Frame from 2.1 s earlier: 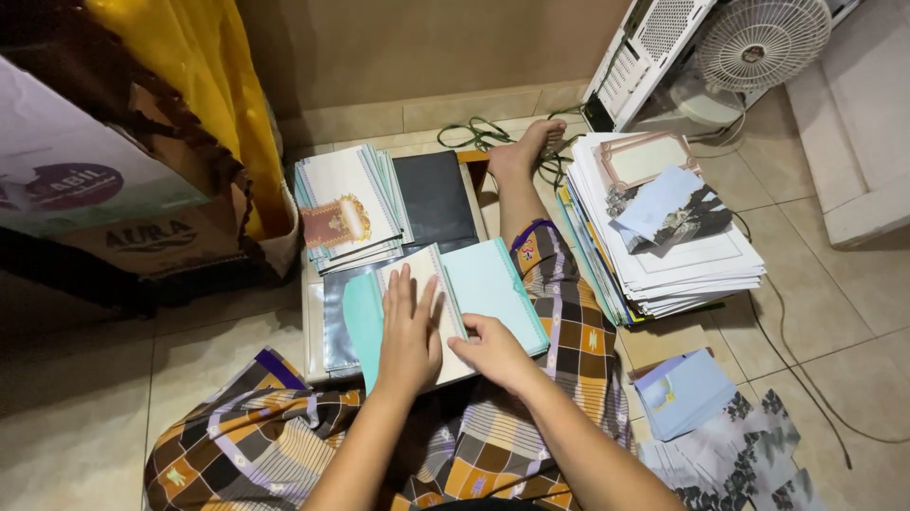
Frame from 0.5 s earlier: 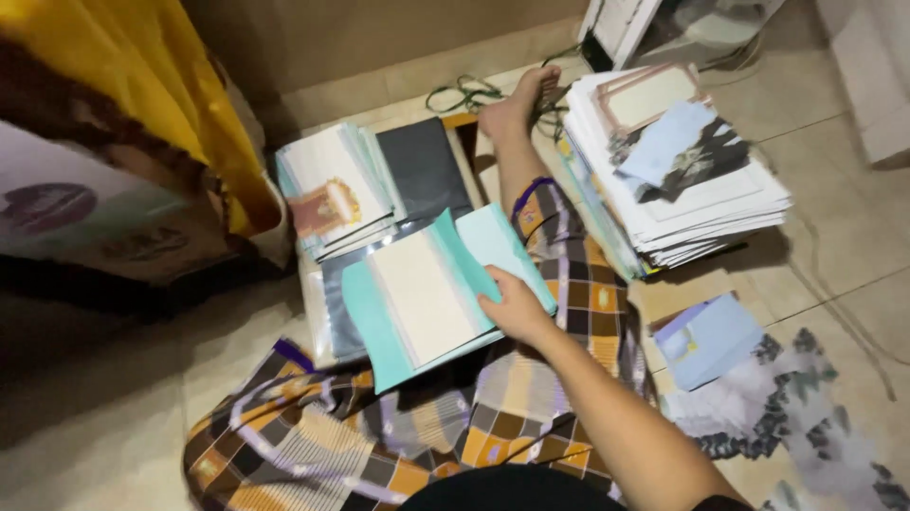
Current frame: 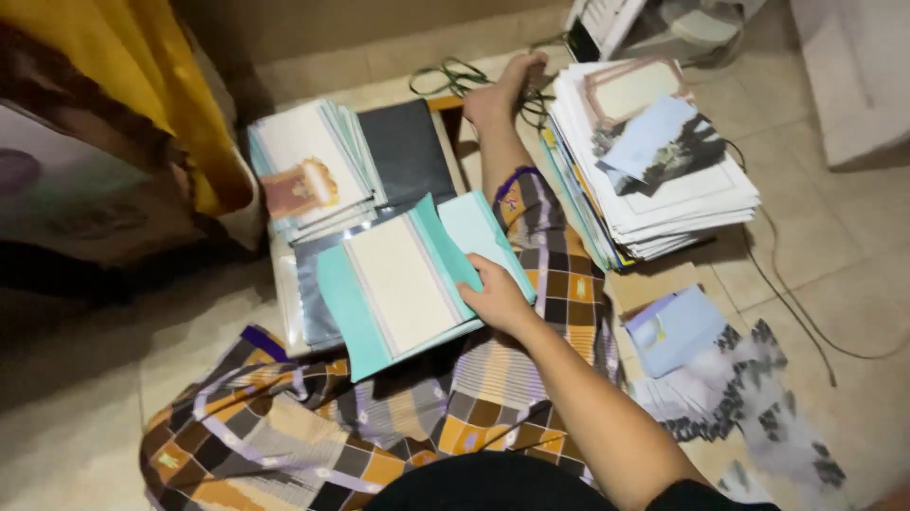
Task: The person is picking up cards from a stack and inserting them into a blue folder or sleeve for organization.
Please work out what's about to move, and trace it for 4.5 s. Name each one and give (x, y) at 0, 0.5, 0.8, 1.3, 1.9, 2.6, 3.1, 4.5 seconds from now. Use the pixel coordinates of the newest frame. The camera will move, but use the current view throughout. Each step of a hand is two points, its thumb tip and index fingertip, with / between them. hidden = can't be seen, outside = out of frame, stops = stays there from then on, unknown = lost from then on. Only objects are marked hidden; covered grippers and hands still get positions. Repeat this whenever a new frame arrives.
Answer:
right hand: (463, 288)/(454, 268) (469, 282)/(462, 254) (460, 292)/(456, 261) (464, 294)/(445, 286) (457, 282)/(418, 258) (459, 279)/(419, 248) (445, 261)/(407, 230) (445, 271)/(418, 238)

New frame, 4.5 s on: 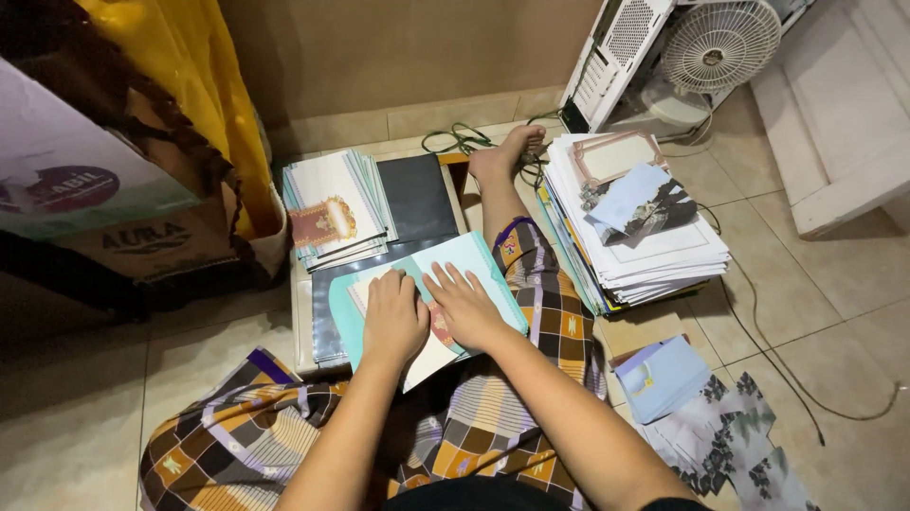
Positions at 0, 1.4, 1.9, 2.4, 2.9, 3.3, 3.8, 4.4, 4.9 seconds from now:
left hand: (418, 299)/(411, 293) (414, 297)/(407, 275) (417, 301)/(412, 271) (408, 308)/(409, 284) (417, 307)/(431, 287) (428, 309)/(441, 296) (416, 308)/(419, 315) (411, 302)/(396, 274) (409, 301)/(398, 274)
right hand: (445, 305)/(422, 274) (452, 319)/(428, 290) (449, 328)/(433, 301) (429, 348)/(440, 317) (469, 307)/(464, 321) (465, 326)/(456, 285) (449, 329)/(438, 296) (453, 345)/(427, 314) (430, 313)/(411, 288)

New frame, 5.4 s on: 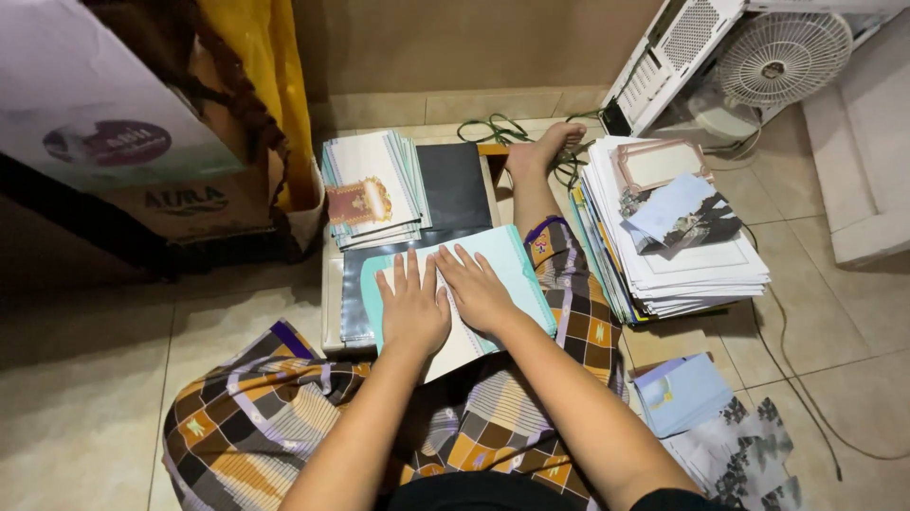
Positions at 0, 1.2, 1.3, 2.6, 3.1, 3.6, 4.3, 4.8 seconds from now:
teal and cream invitation card: (425, 312) (424, 316) (421, 310) (427, 312) (422, 313) (423, 315) (428, 335) (409, 271)
left hand: (442, 290)/(429, 260) (440, 277)/(428, 249) (450, 290)/(435, 262) (448, 304)/(428, 272) (447, 304)/(428, 272) (447, 305)/(427, 271) (487, 387)/(469, 333) (379, 294)/(383, 273)
right hand: (451, 282)/(435, 256) (481, 332)/(461, 302) (472, 309)/(456, 283) (479, 325)/(452, 298) (457, 301)/(436, 274) (447, 278)/(431, 252) (487, 301)/(476, 283) (480, 301)/(473, 286)

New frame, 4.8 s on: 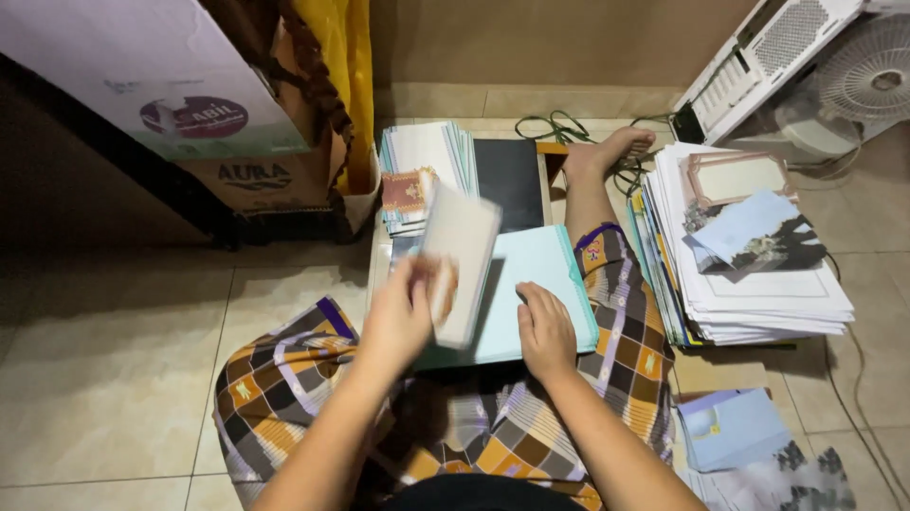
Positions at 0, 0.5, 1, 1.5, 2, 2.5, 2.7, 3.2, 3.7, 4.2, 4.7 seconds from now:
teal and cream invitation card: (455, 265) (448, 174) (440, 171) stops
teal and cream invitation card: (498, 294) (498, 294) (510, 301) (503, 294) (495, 298) (491, 300) (491, 300) (474, 302) (466, 303) (473, 306) (480, 307)
left hand: (422, 285)/(429, 264) (441, 226)/(434, 183) (513, 284)/(497, 247) (501, 296)/(502, 300) (493, 290)/(497, 294) (495, 288)/(502, 292) (494, 287)/(500, 290) (472, 285)/(464, 251) (501, 295)/(506, 264) (498, 287)/(502, 259) (496, 285)/(492, 256)
right hand: (523, 305)/(517, 288) (519, 313)/(522, 295) (567, 313)/(585, 299) (561, 314)/(575, 281) (520, 342)/(534, 305) (487, 385)/(488, 356) (496, 365)/(498, 329) (501, 342)/(494, 307) (519, 335)/(505, 298) (526, 309)/(507, 274) (527, 308)/(508, 273)

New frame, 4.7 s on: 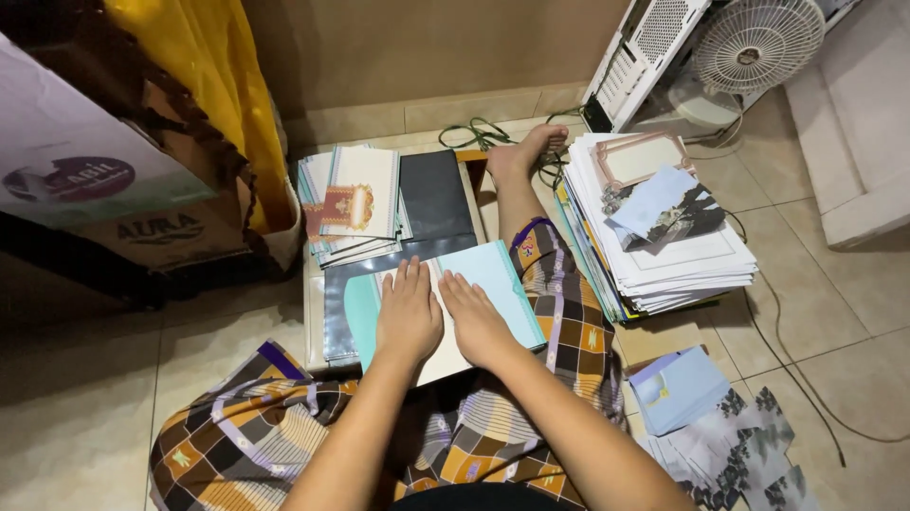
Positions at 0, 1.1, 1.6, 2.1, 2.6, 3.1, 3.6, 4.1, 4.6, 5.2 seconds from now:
right hand: (464, 312)/(441, 281) (441, 295)/(439, 264) (463, 327)/(448, 297) (460, 318)/(446, 290) (446, 291)/(436, 263) (463, 313)/(439, 284) (467, 333)/(446, 299) (446, 285)/(436, 257) (471, 330)/(448, 301) (466, 337)/(448, 307)

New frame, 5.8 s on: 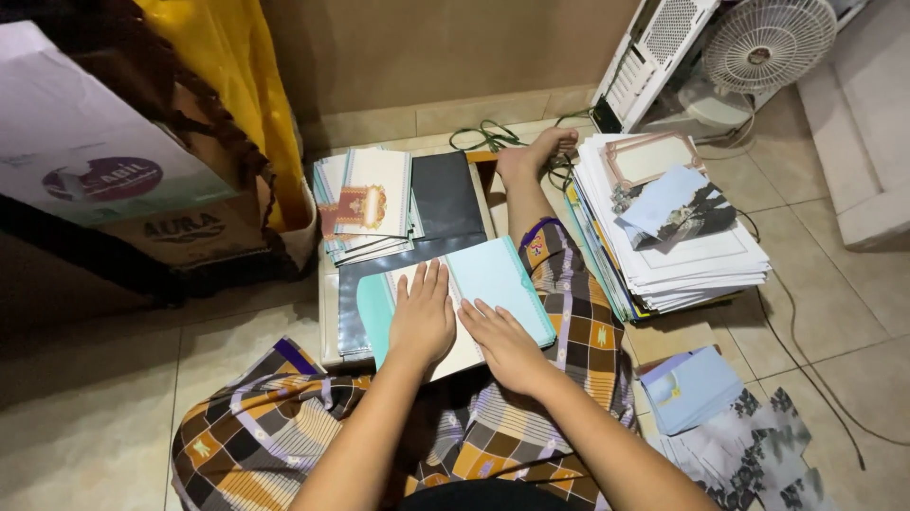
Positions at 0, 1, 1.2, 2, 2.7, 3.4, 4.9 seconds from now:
left hand: (452, 298)/(448, 270) (447, 305)/(443, 275) (445, 284)/(442, 256) (440, 278)/(437, 255) (473, 312)/(479, 299) (459, 303)/(461, 292) (449, 301)/(450, 275)
right hand: (483, 327)/(461, 299) (462, 297)/(450, 269) (477, 328)/(464, 299) (485, 336)/(469, 308) (500, 318)/(502, 321) (485, 325)/(486, 300) (475, 309)/(460, 275)

